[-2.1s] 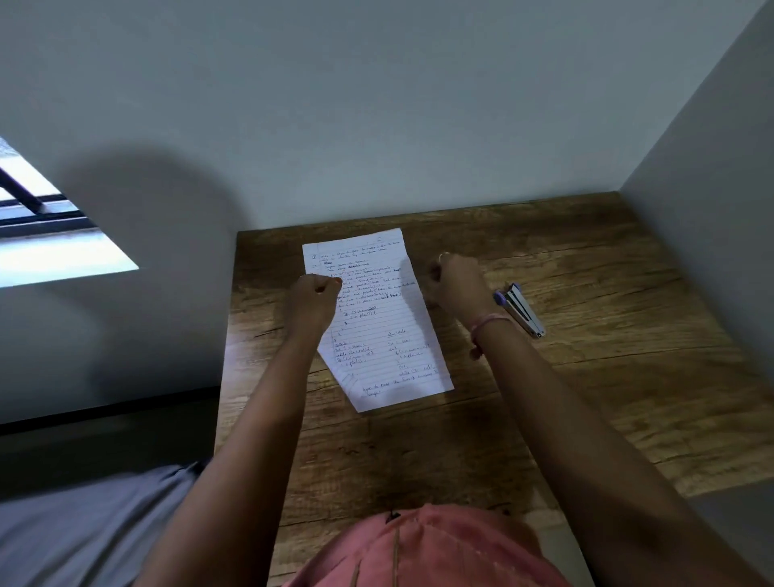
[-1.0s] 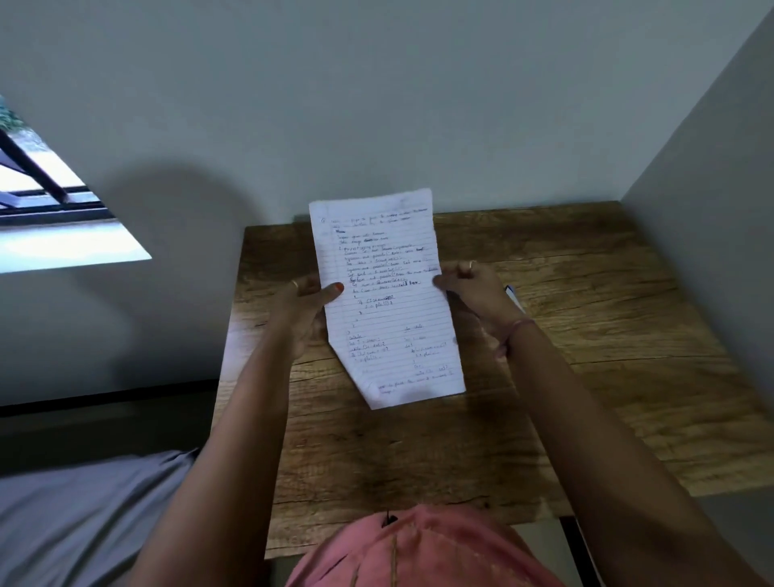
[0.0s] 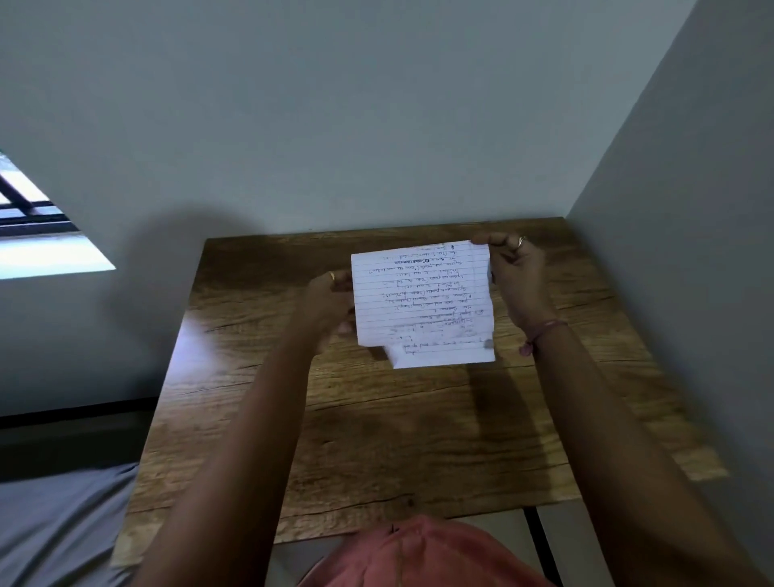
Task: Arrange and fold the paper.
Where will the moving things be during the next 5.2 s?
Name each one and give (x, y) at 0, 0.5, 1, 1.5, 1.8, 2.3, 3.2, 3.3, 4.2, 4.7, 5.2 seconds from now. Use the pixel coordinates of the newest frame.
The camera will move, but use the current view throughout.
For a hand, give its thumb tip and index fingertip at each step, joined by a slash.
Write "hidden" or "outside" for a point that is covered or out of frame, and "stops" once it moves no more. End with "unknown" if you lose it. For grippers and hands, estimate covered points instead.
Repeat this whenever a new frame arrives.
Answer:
handwritten lined paper: (424, 303) (453, 302) (451, 294) (454, 296) (462, 300) (457, 308) (470, 323) (472, 324) (482, 299) (474, 294) (457, 302)
left hand: (366, 299)/(370, 280) (395, 321)/(401, 284) (385, 308)/(402, 289) (401, 304)/(403, 288) (407, 317)/(410, 288) (402, 320)/(411, 283) (425, 326)/(446, 287) (427, 325)/(445, 287) (419, 275)/(410, 266) (403, 256)/(399, 253) (436, 211)/(422, 197)
right hand: (483, 250)/(475, 241) (507, 251)/(503, 244) (525, 250)/(509, 241) (529, 249)/(517, 240) (506, 266)/(505, 237) (518, 277)/(503, 269) (478, 266)/(463, 259) (481, 263)/(467, 256) (505, 238)/(497, 231) (504, 229)/(499, 233) (474, 231)/(469, 238)

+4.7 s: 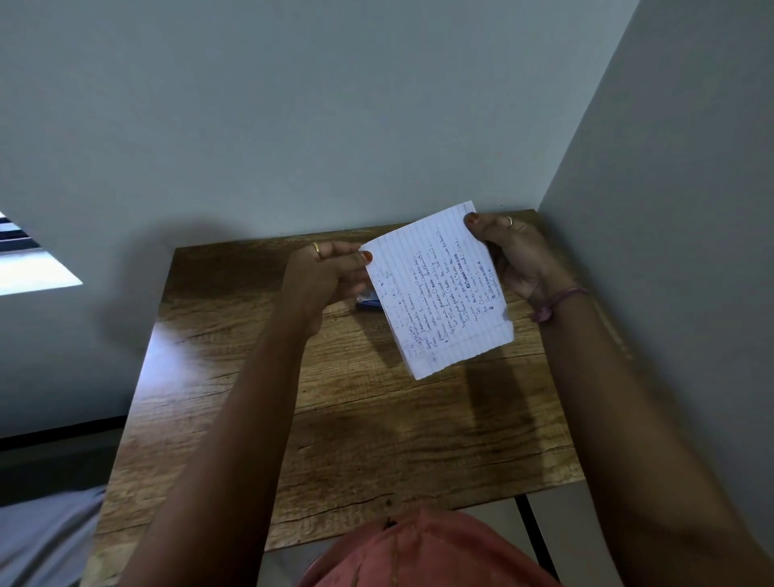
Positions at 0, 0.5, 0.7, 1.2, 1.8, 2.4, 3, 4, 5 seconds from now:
handwritten lined paper: (439, 290) (423, 299) (415, 307) (373, 279) (405, 311) (410, 298) (433, 302) (451, 297) (433, 297)
left hand: (368, 256)/(364, 253) (396, 209)/(383, 196) (428, 202)/(423, 210) (386, 165)/(379, 174) (427, 207)/(420, 201) (405, 251)/(399, 226) (377, 288)/(374, 272) (374, 281)/(367, 252) (369, 258)/(374, 259)
right hand: (467, 224)/(463, 229) (437, 227)/(433, 235) (424, 226)/(416, 228) (449, 307)/(442, 307) (420, 233)/(436, 257) (435, 241)/(428, 246) (451, 248)/(445, 253) (478, 243)/(468, 243) (466, 248)/(458, 252)

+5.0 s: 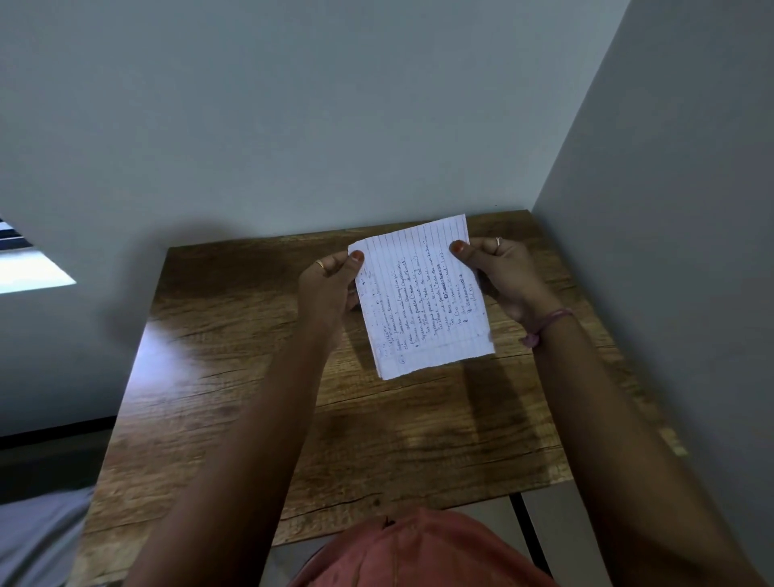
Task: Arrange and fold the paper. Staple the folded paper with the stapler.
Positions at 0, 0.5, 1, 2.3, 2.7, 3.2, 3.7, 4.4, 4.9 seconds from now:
handwritten lined paper: (422, 297) (391, 292) (385, 294) (372, 225) (380, 216) (370, 202) (389, 173) (438, 189) (462, 202)
blue and silver stapler: (423, 322) (423, 322) (423, 322) (423, 322) (423, 322) (412, 308) (438, 284) (430, 295) (442, 301)
left hand: (358, 258)/(363, 258) (341, 231)/(349, 235) (414, 213)/(417, 212) (381, 273)/(382, 253) (384, 272)/(384, 246) (369, 258)/(367, 226) (381, 242)/(386, 202) (404, 257)/(424, 219) (392, 239)/(378, 190)
right hand: (455, 248)/(447, 252) (442, 253)/(435, 252) (411, 237)/(412, 249) (382, 293)/(383, 292) (452, 230)/(454, 229) (402, 321)/(412, 302) (412, 283)/(416, 274) (435, 269)/(417, 271) (446, 277)/(447, 288)

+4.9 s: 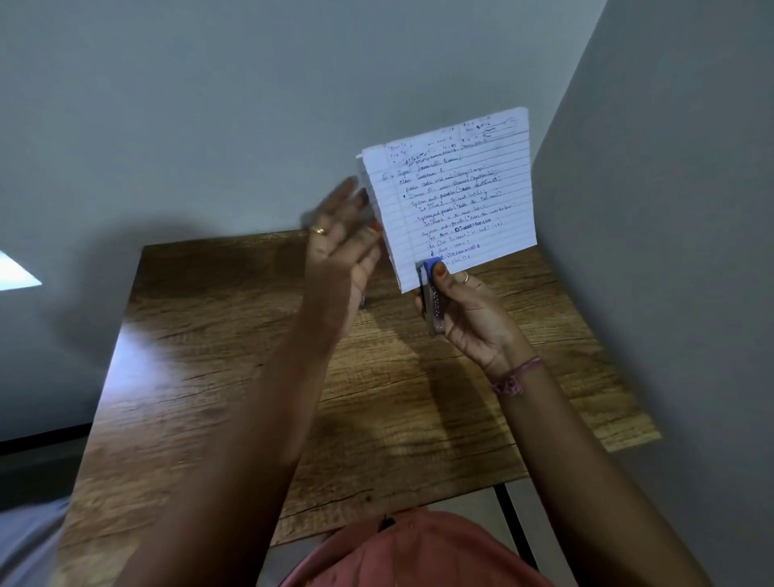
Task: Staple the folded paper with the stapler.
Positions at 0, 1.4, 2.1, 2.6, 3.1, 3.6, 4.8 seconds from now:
handwritten lined paper: (451, 197) (427, 184) (407, 175) (404, 182) (395, 172) (369, 184) (414, 262)
blue and silver stapler: (432, 297) (438, 273) (417, 253) (411, 269) (401, 252) (400, 272) hidden
left hand: (382, 235)/(367, 186) (381, 233)/(393, 224) (445, 251)/(428, 239) (430, 243)/(421, 230) (390, 230)/(397, 223) (353, 226)/(359, 220) (366, 232)/(376, 226)
right hand: (436, 272)/(436, 283) (444, 245)/(426, 249) (421, 248)/(415, 241) (407, 249)/(402, 252) (403, 228)/(387, 235) (406, 262)/(397, 252) (445, 256)/(440, 263)

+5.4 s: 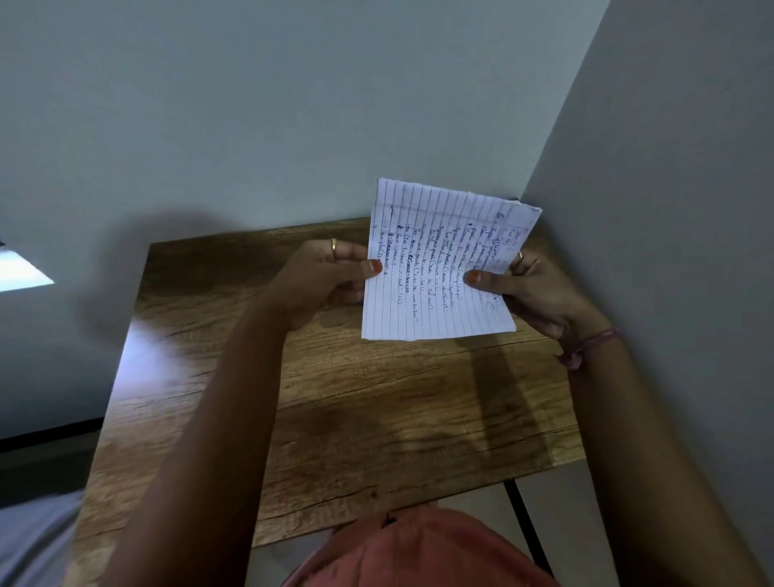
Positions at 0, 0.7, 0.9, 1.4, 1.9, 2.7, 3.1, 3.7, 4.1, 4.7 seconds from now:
handwritten lined paper: (443, 264) (445, 295) (440, 295) (430, 324) (431, 329) (396, 326) (422, 327) (391, 306) (389, 296) (377, 300)
left hand: (376, 268)/(383, 266) (383, 260)/(395, 264) (387, 263)/(387, 249) (395, 274)/(397, 269) (395, 267)/(401, 267) (380, 264)/(382, 264) (377, 261)/(377, 257) (374, 251)/(372, 241) (374, 243)/(377, 234) (383, 242)/(382, 242)
right hand: (473, 282)/(460, 258) (483, 275)/(473, 278) (481, 280)/(471, 282) (450, 271)/(442, 278) (408, 279)/(407, 278) (465, 313)/(461, 314) (430, 299)/(429, 298) (412, 268)/(409, 256) (406, 245)/(404, 235) (397, 263)/(390, 266)

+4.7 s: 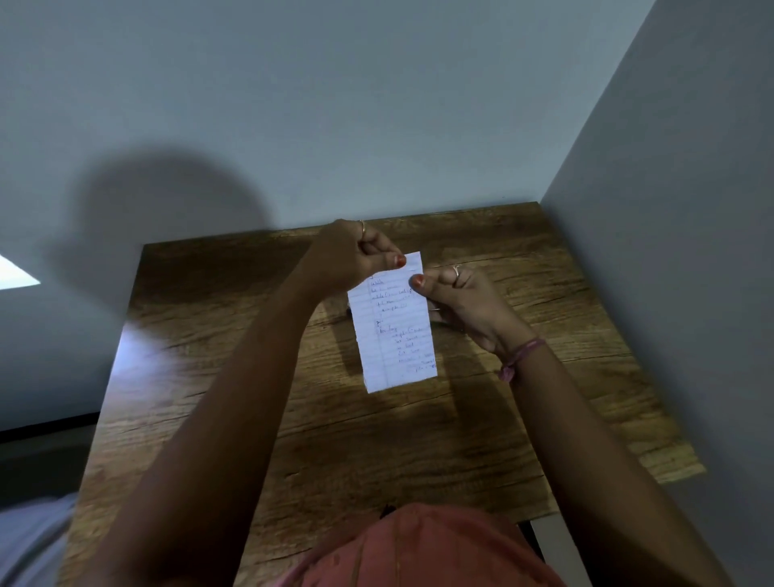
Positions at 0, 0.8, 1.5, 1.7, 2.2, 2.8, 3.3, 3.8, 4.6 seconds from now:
handwritten lined paper: (392, 323) (383, 307) (369, 338) (377, 339) (379, 347) (390, 242) (371, 222) (393, 211) (396, 210)
blue and silver stapler: (447, 313) (447, 313) (439, 309) (444, 316) (445, 316) (448, 271) (426, 245) (442, 261) (414, 265)
left hand: (400, 260)/(398, 258) (378, 245)/(375, 245) (375, 305)/(393, 269) (386, 304)/(413, 265) (399, 317)/(427, 281) (404, 300)/(405, 277) (448, 247)/(436, 254) (400, 248)/(395, 235) (393, 248)/(387, 238)
right hand: (414, 283)/(407, 286) (440, 342)/(435, 345) (441, 298)/(426, 300) (443, 301)/(424, 305) (435, 292)/(421, 311) (454, 239)/(426, 249) (425, 242)/(408, 246) (446, 229)/(427, 234) (414, 239)/(408, 257)

